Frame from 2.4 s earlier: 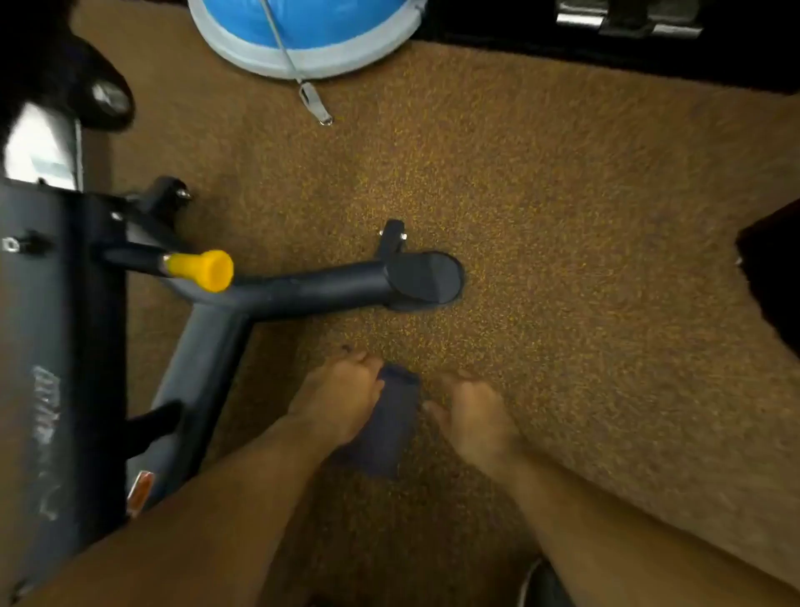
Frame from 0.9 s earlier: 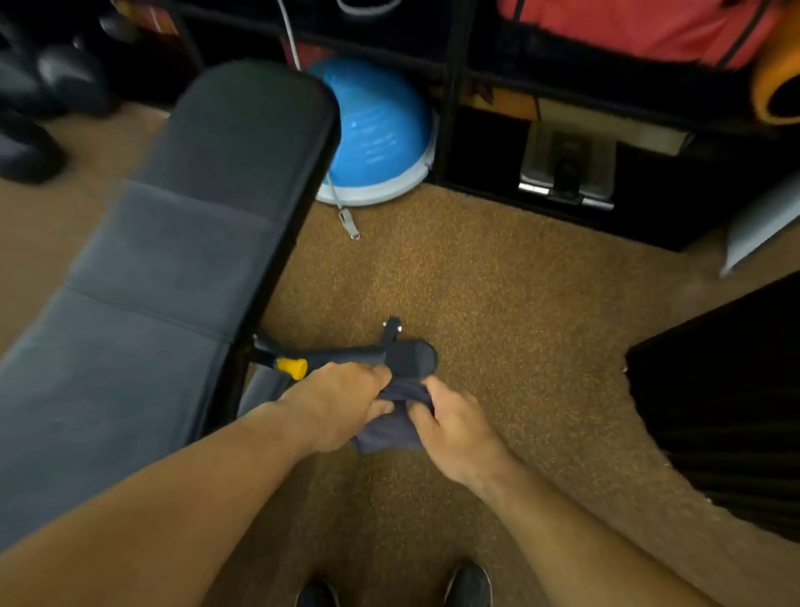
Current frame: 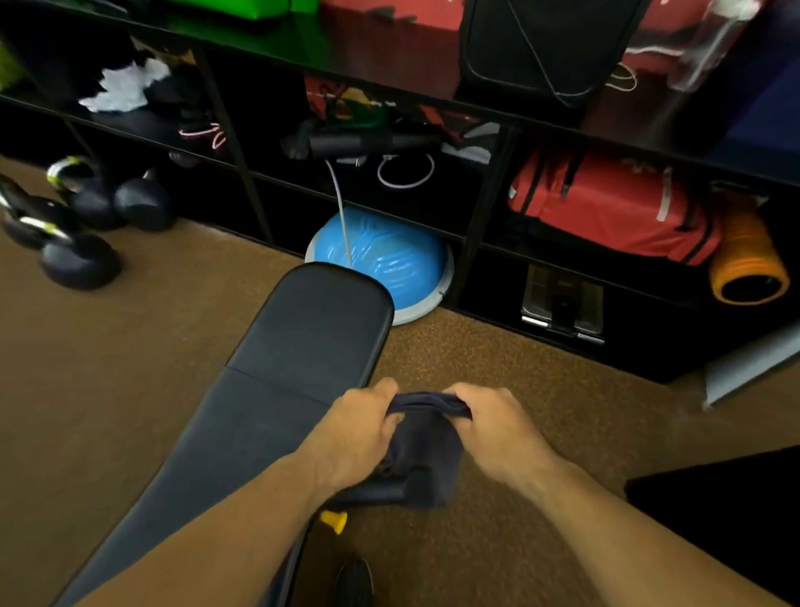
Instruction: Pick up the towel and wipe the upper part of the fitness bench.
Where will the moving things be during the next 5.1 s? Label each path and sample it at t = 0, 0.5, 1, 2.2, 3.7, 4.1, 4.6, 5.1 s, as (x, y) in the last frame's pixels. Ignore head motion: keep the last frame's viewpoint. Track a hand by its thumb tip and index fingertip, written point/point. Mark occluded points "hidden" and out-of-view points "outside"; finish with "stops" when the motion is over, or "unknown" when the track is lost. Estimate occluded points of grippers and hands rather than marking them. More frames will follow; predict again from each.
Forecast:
dark purple-gray towel: (422, 441) (393, 375) (371, 333) (360, 286) (344, 274) (346, 313) (340, 284) (325, 280)
left hand: (403, 409)/(401, 406) (374, 360)/(368, 363) (359, 321)/(358, 318) (285, 284)/(280, 283) (281, 294)/(272, 287) (281, 294)/(273, 287) (282, 296)/(273, 287) (274, 298)/(274, 289)
right hand: (450, 410)/(433, 405) (407, 354)/(406, 358) (382, 299)/(389, 302) (358, 302)/(371, 279) (335, 275)/(343, 256) (341, 329)/(350, 306) (332, 295)/(339, 271) (312, 285)/(318, 261)

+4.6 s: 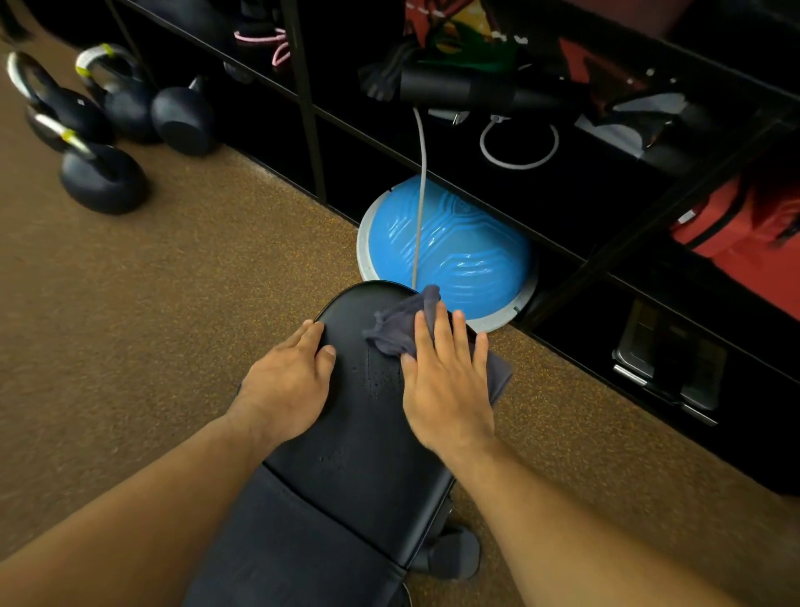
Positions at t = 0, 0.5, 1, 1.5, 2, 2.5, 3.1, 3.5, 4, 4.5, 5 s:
dark purple-gray towel: (422, 335) (399, 322) (389, 361) (379, 379) (372, 311) (382, 345) (383, 348) (380, 330) (354, 353) (334, 371) (306, 381)
left hand: (329, 343)/(318, 314) (317, 343)/(318, 318) (314, 342)/(318, 314) (314, 342)/(320, 315) (307, 340)/(311, 309) (285, 352)/(286, 321) (290, 354)/(287, 326) (284, 352)/(289, 324) (260, 367)/(280, 356) (225, 360)/(244, 349) (203, 354)/(217, 331)
right hand: (408, 353)/(423, 310) (378, 328)/(393, 286) (369, 382)/(383, 338) (363, 409)/(378, 361) (350, 319)/(360, 276) (370, 360)/(329, 317) (334, 347)/(341, 346) (333, 306)/(328, 278) (320, 344)/(319, 305) (290, 388)/(284, 354) (252, 396)/(255, 365)

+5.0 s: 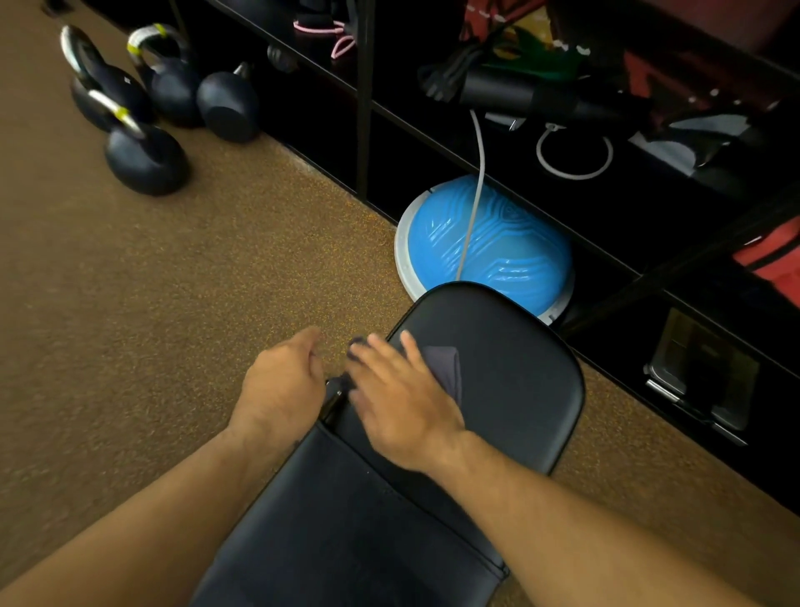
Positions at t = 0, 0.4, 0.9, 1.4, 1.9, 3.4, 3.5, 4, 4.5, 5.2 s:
dark purple-gray towel: (402, 378) (418, 360) (436, 446) (426, 389) (472, 406) (493, 434) (485, 456) (508, 438) (484, 473) (444, 449)
left hand: (309, 345)/(315, 322) (303, 357)/(315, 335) (329, 373)/(339, 367) (339, 379)/(352, 367) (343, 382)/(356, 371) (366, 393)/(362, 363) (365, 393)/(359, 363) (364, 396)/(356, 364) (353, 400)/(354, 379) (335, 390)/(353, 379)
right hand: (354, 390)/(349, 359) (367, 360)/(361, 331) (403, 482)/(380, 449) (379, 407)/(371, 365) (433, 428)/(419, 388) (451, 445)/(445, 407) (442, 473)/(433, 430) (471, 437)/(470, 392) (440, 498)/(427, 453) (398, 474)/(380, 435)

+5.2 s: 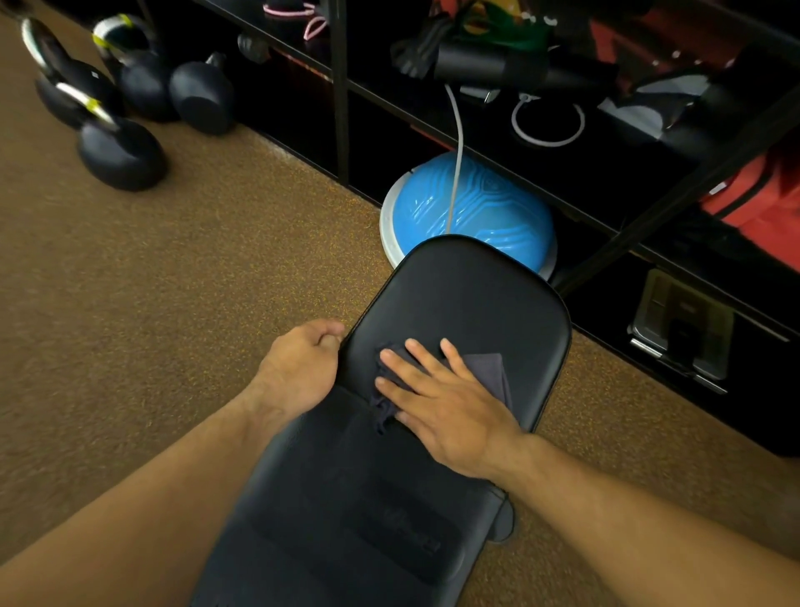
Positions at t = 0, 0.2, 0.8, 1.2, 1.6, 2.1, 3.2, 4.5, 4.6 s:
dark purple-gray towel: (441, 386) (393, 350) (390, 342) (376, 308) (415, 298) (409, 273) (441, 265) (452, 263) (459, 268)
left hand: (333, 338)/(350, 330) (305, 322)/(321, 314) (283, 305)/(295, 294) (269, 306)/(284, 290) (312, 297)/(324, 294) (307, 284)/(318, 281) (354, 275)/(366, 293) (377, 255)/(397, 280) (377, 254)/(398, 278)
right hand: (400, 410)/(380, 379) (344, 370)/(328, 339) (334, 365)/(325, 348) (305, 334)/(342, 346) (360, 305)/(363, 305) (343, 278)/(372, 287) (393, 253)/(400, 261) (420, 220)/(436, 245) (424, 228)/(430, 242)

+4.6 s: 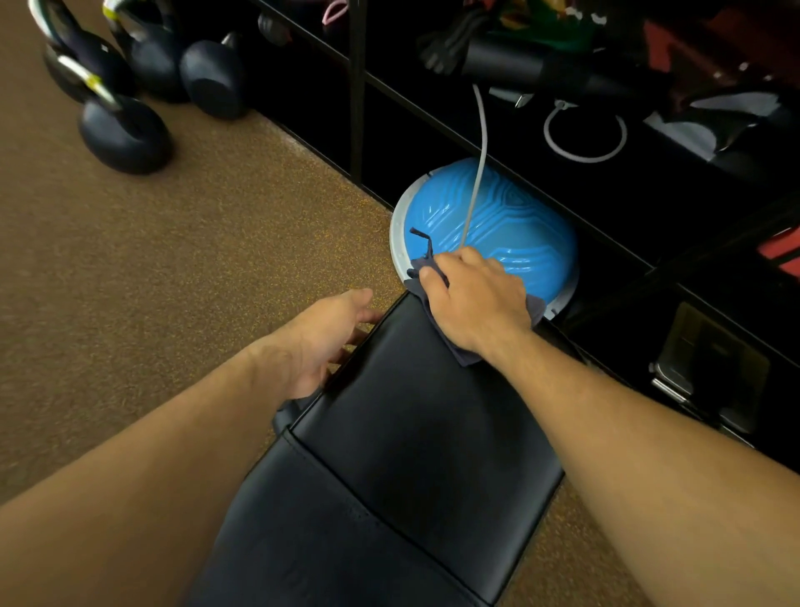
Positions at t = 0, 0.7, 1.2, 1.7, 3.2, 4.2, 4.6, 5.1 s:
dark purple-gray towel: (465, 313) (457, 298) (471, 306) (488, 323) (550, 365) (564, 386) (561, 423) (556, 438)
left hand: (368, 292)/(392, 320) (396, 283)/(398, 313) (397, 273)/(414, 297) (403, 278)/(411, 308) (446, 257)/(437, 285) (535, 291)/(520, 309) stops
right hand: (427, 264)/(434, 277) (439, 252)/(457, 282) (452, 251)/(465, 276) (476, 282)/(494, 287) (560, 315)/(555, 343) (600, 335)/(582, 356) (606, 387)/(577, 394) (606, 409)/(578, 404)

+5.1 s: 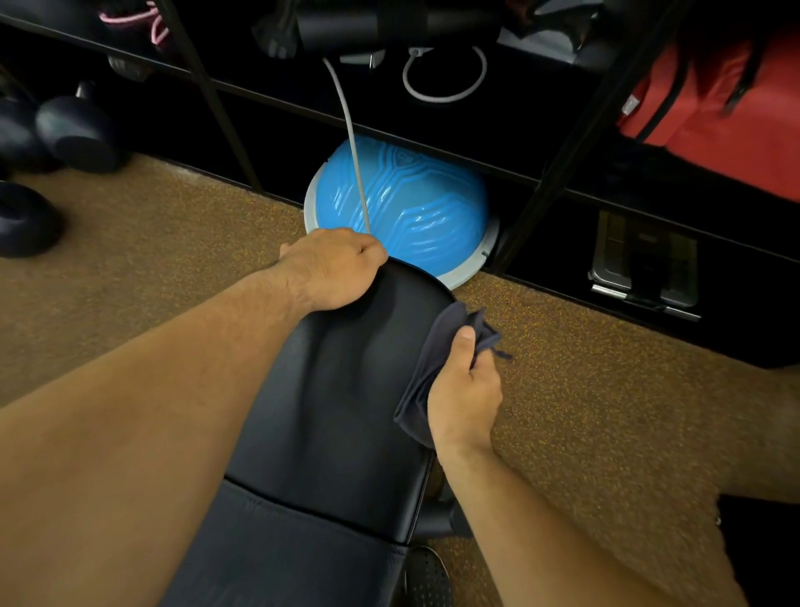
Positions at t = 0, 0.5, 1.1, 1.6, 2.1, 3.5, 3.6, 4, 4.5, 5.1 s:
dark purple-gray towel: (440, 369) (438, 375) (425, 414) (423, 417) (422, 435) (400, 534) (405, 522) (402, 536) outside (354, 577)
left hand: (379, 239)/(383, 256) (381, 243)/(387, 255) (377, 251)/(381, 253) (352, 350)/(353, 334) (329, 422)/(336, 392) (269, 544)/(286, 512) (281, 549)/(298, 519) (285, 535)/(308, 530) (220, 577)/(247, 552) outside/(126, 579)
right hand: (469, 327)/(457, 331) (469, 330)/(461, 333) (453, 378)/(457, 366) (463, 381)/(459, 381) (470, 394)/(449, 403) (422, 490)/(396, 486) (426, 459)/(400, 459) (418, 495)/(394, 491) outside/(396, 581) outside/(360, 566)

